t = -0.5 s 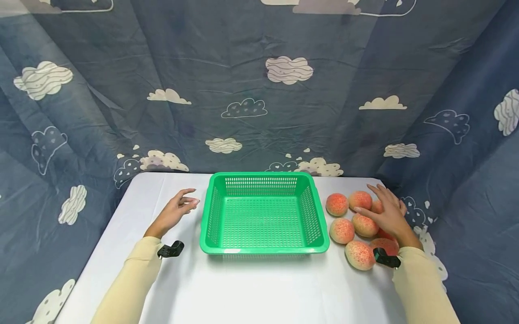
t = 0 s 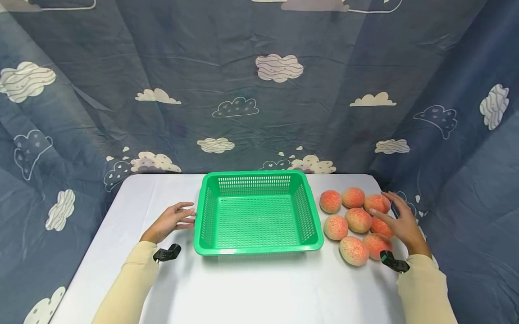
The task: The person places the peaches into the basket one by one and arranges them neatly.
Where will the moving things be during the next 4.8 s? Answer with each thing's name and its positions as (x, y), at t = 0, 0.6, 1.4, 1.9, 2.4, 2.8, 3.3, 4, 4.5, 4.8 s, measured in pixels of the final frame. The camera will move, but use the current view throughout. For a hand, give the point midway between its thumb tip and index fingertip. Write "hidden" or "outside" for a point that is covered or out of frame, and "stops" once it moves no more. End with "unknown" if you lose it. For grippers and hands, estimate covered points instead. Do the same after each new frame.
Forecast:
pink-orange peach: (377, 246) (377, 246) (377, 246) (378, 246) (378, 246) (384, 245) (384, 238) (350, 208) (321, 196) (304, 189)
left hand: (202, 205) (207, 213) stops
right hand: (384, 200) (398, 215) (387, 237) (385, 239) (386, 240) (391, 240) (393, 231) (360, 204) (328, 191) (312, 186)

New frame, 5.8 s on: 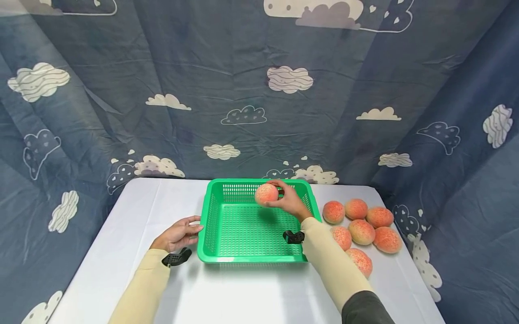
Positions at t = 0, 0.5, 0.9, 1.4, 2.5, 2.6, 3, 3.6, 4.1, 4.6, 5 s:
pink-orange peach: (267, 195) (247, 199) (237, 205) (229, 209) stops
right hand: (273, 193) (253, 198) (242, 204) (235, 207) (241, 201) (243, 201) (257, 203) (290, 206) (315, 212) (335, 220) (352, 231)

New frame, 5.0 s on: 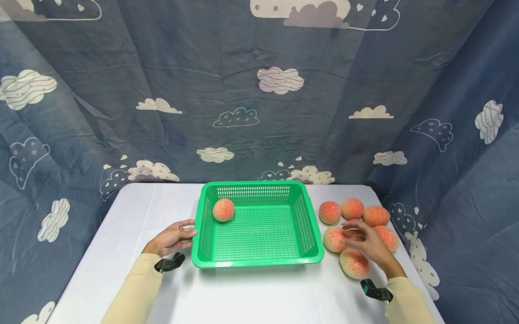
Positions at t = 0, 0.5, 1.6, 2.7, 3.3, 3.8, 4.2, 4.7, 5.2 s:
pale speckled peach: (354, 264) (354, 264) (354, 264) (355, 249) (338, 225) (309, 210) (289, 200) (263, 198) (252, 201)
right hand: (348, 231) (353, 246) (356, 259) (357, 242) (343, 219) (314, 206) (294, 197) (268, 196) (256, 198)

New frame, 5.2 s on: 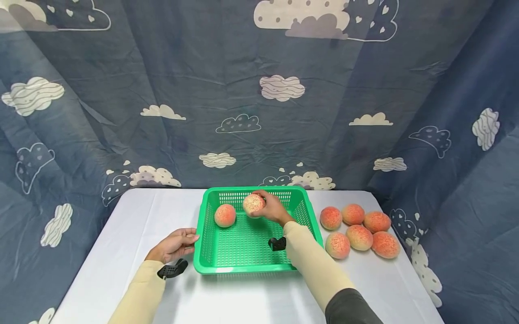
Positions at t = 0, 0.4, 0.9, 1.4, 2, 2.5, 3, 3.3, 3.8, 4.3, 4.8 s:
pale speckled peach: (254, 205) (248, 210) (244, 213) stops
right hand: (258, 203) (253, 207) (249, 210) (250, 208) (273, 211) (301, 217) (326, 221) (336, 227) (337, 238) (336, 243) (336, 243)

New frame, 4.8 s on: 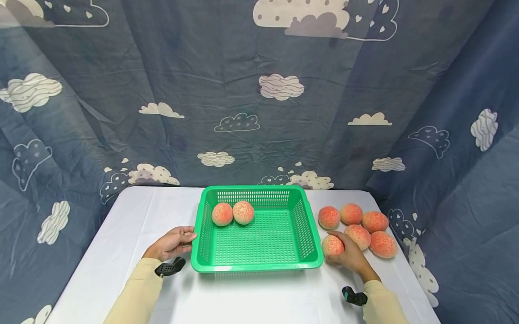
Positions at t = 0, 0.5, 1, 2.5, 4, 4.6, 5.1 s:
round speckled peach: (332, 247) (335, 240) (336, 227) (286, 210) (263, 214) stops
right hand: (334, 243) (338, 234) (340, 223) (289, 208) (267, 214) (272, 211) (288, 209)

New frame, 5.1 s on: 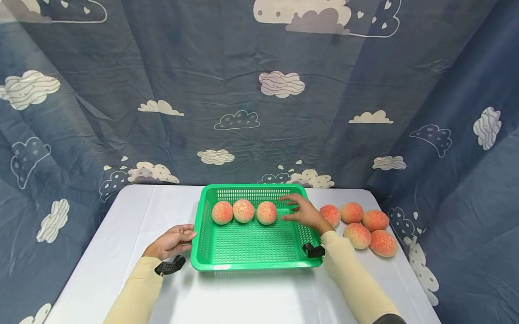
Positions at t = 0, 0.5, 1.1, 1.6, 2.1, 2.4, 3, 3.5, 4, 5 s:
yellow and red peach: (358, 236) (358, 236) (358, 236) (358, 236) (355, 236) (353, 237) (347, 237) (349, 239) (346, 229) (321, 211)
right hand: (288, 208) (312, 207) (347, 210) (358, 220) (357, 227) (354, 230) (348, 232) (350, 233) (348, 222) (323, 204)

